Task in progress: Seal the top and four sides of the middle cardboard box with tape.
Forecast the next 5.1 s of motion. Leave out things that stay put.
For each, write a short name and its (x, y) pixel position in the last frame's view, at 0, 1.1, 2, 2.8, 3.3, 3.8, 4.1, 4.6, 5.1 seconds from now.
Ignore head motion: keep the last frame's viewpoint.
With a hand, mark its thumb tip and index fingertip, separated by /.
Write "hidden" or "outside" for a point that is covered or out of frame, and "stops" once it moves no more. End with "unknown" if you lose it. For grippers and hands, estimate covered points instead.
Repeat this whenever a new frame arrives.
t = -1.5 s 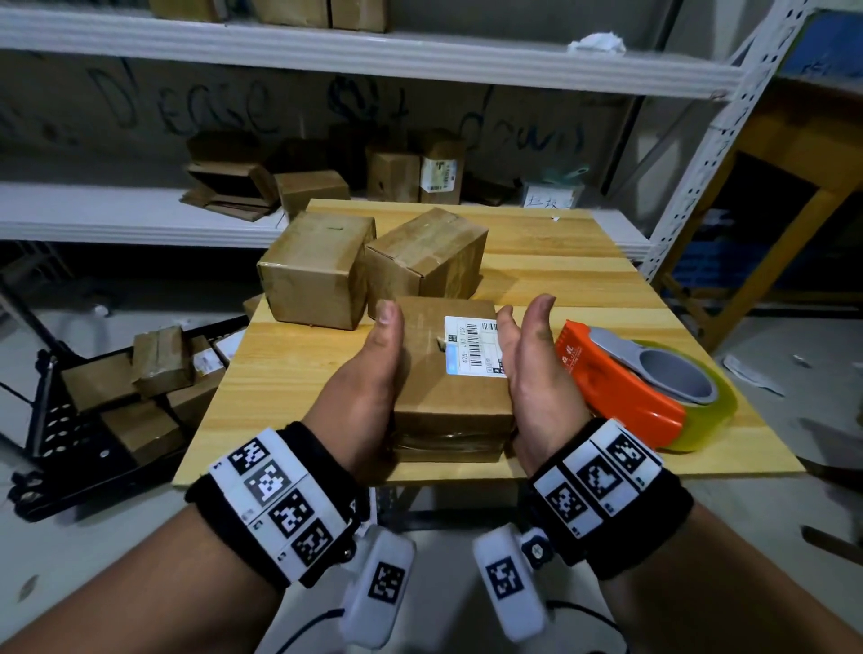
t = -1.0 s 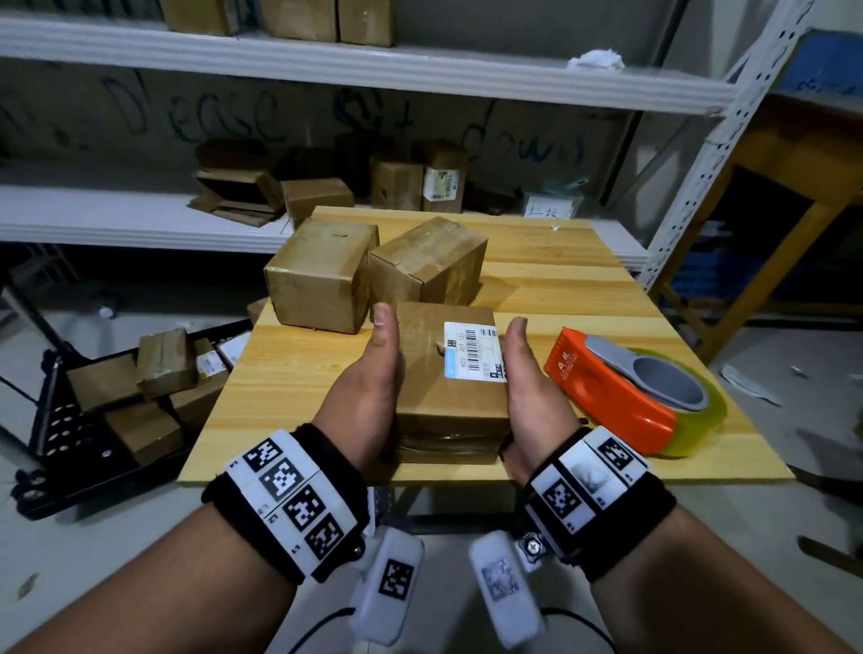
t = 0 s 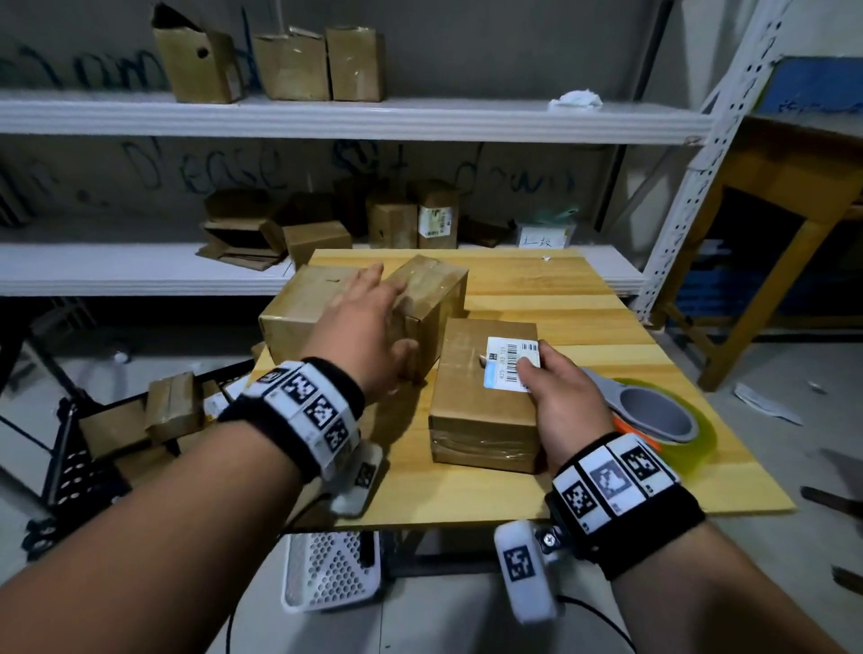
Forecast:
cardboard box with white barcode label: (485, 392) (481, 387) (484, 386) (455, 438) (459, 434) (446, 446) stops
orange tape dispenser with tape roll: (650, 418) (650, 418) (650, 418) (650, 418) (606, 406) (612, 341) (542, 326) (486, 388) (505, 377)
narrow taped cardboard box: (426, 305) (406, 308) (397, 317) (380, 309) stops
left hand: (413, 341)/(406, 271) (376, 324)/(405, 290) (391, 326)/(395, 283) (425, 434)/(417, 393) (431, 429)/(418, 387) (384, 373)/(376, 339) (400, 375)/(396, 320) (384, 349)/(401, 363) (407, 346)/(410, 370)
right hand: (519, 359)/(528, 337) (509, 352)/(522, 341) (510, 354)/(510, 348) (506, 359)/(512, 342) (553, 404)/(611, 395) (579, 370)/(604, 292) (530, 394)/(525, 286) (485, 393)/(469, 309) (473, 369)/(480, 339)

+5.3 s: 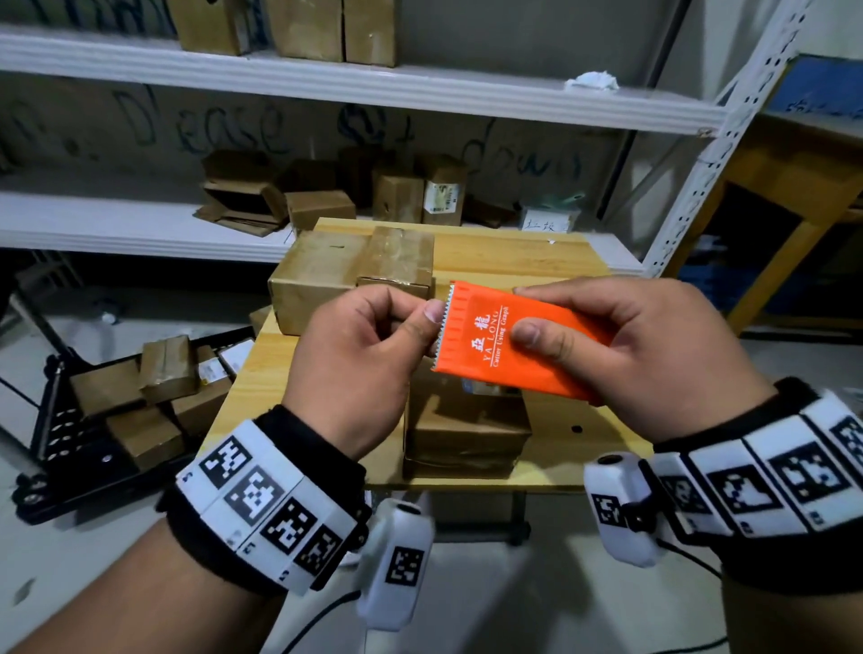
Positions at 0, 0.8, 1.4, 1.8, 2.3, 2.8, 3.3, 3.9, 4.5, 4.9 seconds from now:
cardboard box with white barcode label: (465, 415) (465, 415) (465, 415) (465, 415) (465, 415) (465, 415) (481, 394) (446, 379) stops
orange tape dispenser with tape roll: (523, 345) (535, 348) (570, 346) (587, 346) (588, 353) (580, 371) (580, 377) (554, 384) (555, 401) (582, 421)
left hand: (434, 302)/(438, 327) (417, 309)/(419, 330) (371, 300)/(372, 330) (351, 311)/(355, 341) (371, 347)/(376, 374) (405, 359)/(405, 392) (422, 319)/(404, 311) (478, 415)/(420, 325) (477, 438)/(417, 342) (470, 430)/(410, 339)
right hand: (525, 321)/(506, 292) (530, 332)/(521, 304) (560, 328)/(559, 313) (575, 327)/(577, 325) (557, 314)/(582, 332) (549, 323)/(574, 344) (549, 327)/(574, 352) (527, 325)/(558, 356) (527, 341)/(556, 369) (554, 361)/(570, 386)

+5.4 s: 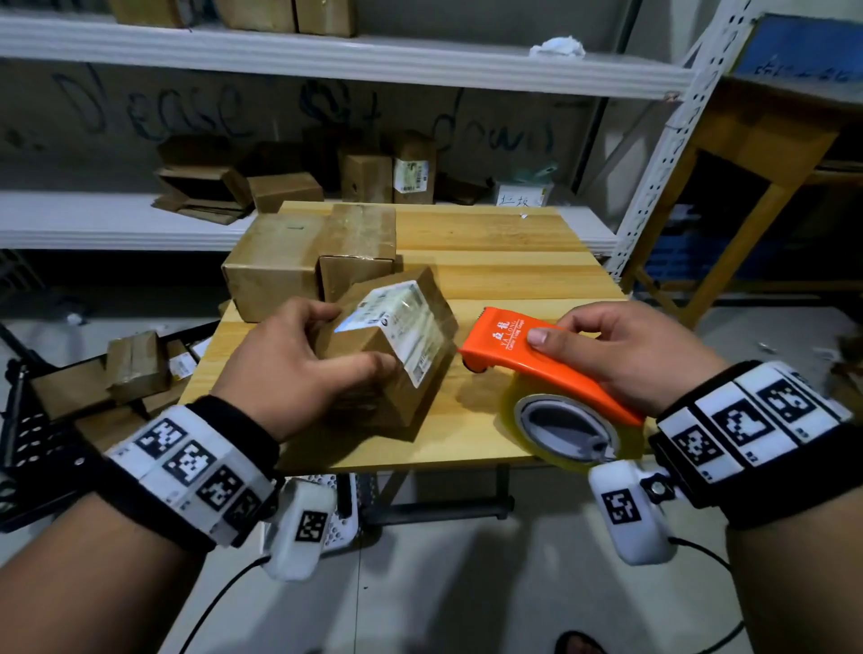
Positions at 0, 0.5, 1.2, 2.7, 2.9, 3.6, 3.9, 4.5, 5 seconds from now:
cardboard box with white barcode label: (388, 348) (385, 342) (369, 340) (365, 342) (367, 344) (377, 356) (375, 354) (360, 342) (375, 347)
orange tape dispenser with tape roll: (556, 387) (545, 392) (502, 388) (475, 379) (498, 387) (513, 394) (510, 391) (539, 406) (521, 400)
left hand: (411, 376)/(348, 306) (386, 342)/(338, 315) (336, 336)/(340, 336) (385, 376)/(334, 315) (384, 374)/(331, 318) (391, 351)/(336, 308) (389, 343)/(333, 306) (347, 314)/(317, 311) (336, 318)/(329, 335)
right hand: (527, 326)/(539, 356) (520, 333)/(532, 363) (468, 326)/(498, 362) (452, 308)/(458, 350) (473, 319)/(477, 360) (492, 321)/(494, 361) (491, 318)/(490, 356) (515, 336)/(519, 373) (491, 329)/(500, 370)

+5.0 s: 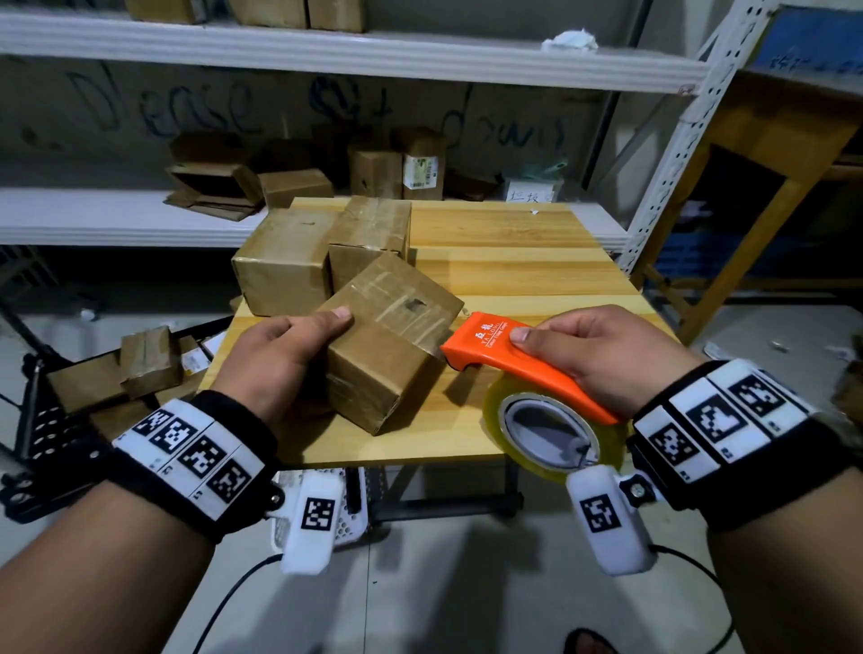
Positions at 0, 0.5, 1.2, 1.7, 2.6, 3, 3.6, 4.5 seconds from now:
cardboard box with white barcode label: (391, 341) (389, 342) (406, 343) (414, 345) (416, 349) (411, 345) (397, 354) (383, 340)
orange tape dispenser with tape roll: (538, 395) (532, 393) (526, 395) (535, 395) (553, 407) (554, 407) (530, 391) (537, 391)
left hand: (352, 312)/(343, 330) (345, 308)/(346, 333) (427, 374)/(409, 280) (426, 386)/(412, 303) (423, 388)/(411, 306) (428, 391)/(405, 316) (410, 356)/(383, 299) (380, 331)/(366, 291)
right hand: (508, 323)/(516, 365) (501, 320)/(515, 370) (493, 320)/(509, 369) (505, 324)/(519, 369) (519, 337)/(531, 379) (516, 338)/(530, 380) (507, 316)/(507, 359) (510, 319)/(512, 359)

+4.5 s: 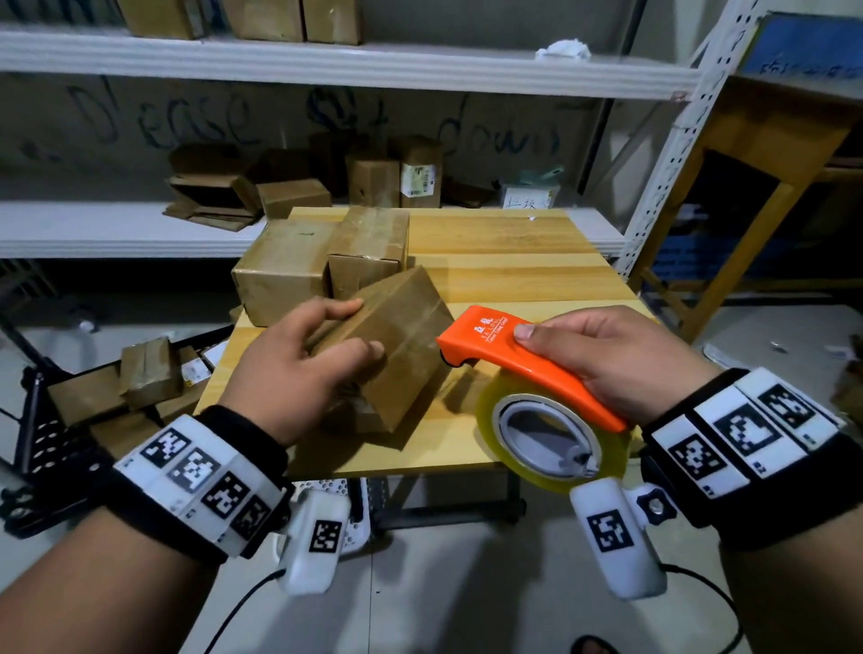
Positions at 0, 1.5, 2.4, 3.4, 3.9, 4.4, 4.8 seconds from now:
cardboard box with white barcode label: (384, 351) (385, 351) (373, 348) (371, 361) (371, 361) (363, 362) (361, 362)
orange tape dispenser with tape roll: (538, 399) (548, 405) (559, 424) (521, 426) (517, 422) (503, 411) (501, 408)
left hand: (381, 341)/(367, 302) (374, 338)/(364, 304) (346, 327)/(351, 314) (330, 323)/(356, 312) (379, 382)/(352, 319) (363, 356)/(342, 311) (359, 353)/(341, 306)
right hand: (510, 328)/(512, 367) (521, 333)/(521, 373) (528, 347)/(537, 395) (489, 350)/(499, 395) (492, 349)/(495, 390) (486, 337)/(481, 375) (483, 334)/(480, 370)

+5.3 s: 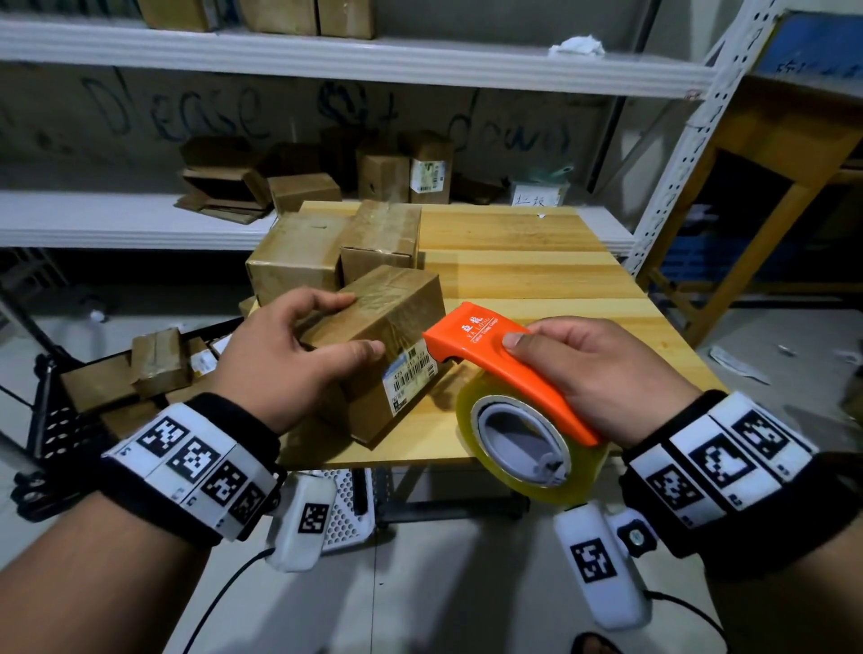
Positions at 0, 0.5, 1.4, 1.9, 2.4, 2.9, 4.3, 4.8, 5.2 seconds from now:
cardboard box with white barcode label: (376, 353) (375, 343) (384, 344) (388, 365) (388, 359) (399, 358) (393, 352) stops
orange tape dispenser with tape roll: (518, 405) (548, 419) (517, 416) (506, 418) (510, 416) (563, 427) (538, 413) (532, 358) (578, 363)
left hand: (375, 345)/(353, 297) (366, 318)/(348, 289) (342, 308)/(344, 313) (352, 322)/(343, 309) (401, 400)/(363, 322) (405, 381)/(360, 317) (418, 379)/(364, 314) stops
right hand: (500, 329)/(492, 364) (524, 347)/(520, 380) (495, 344)/(490, 375) (477, 344)/(481, 375) (481, 342)/(485, 376) (527, 356)/(534, 394) (495, 361)/(542, 371) (514, 358)/(543, 340) (484, 337)/(473, 328)

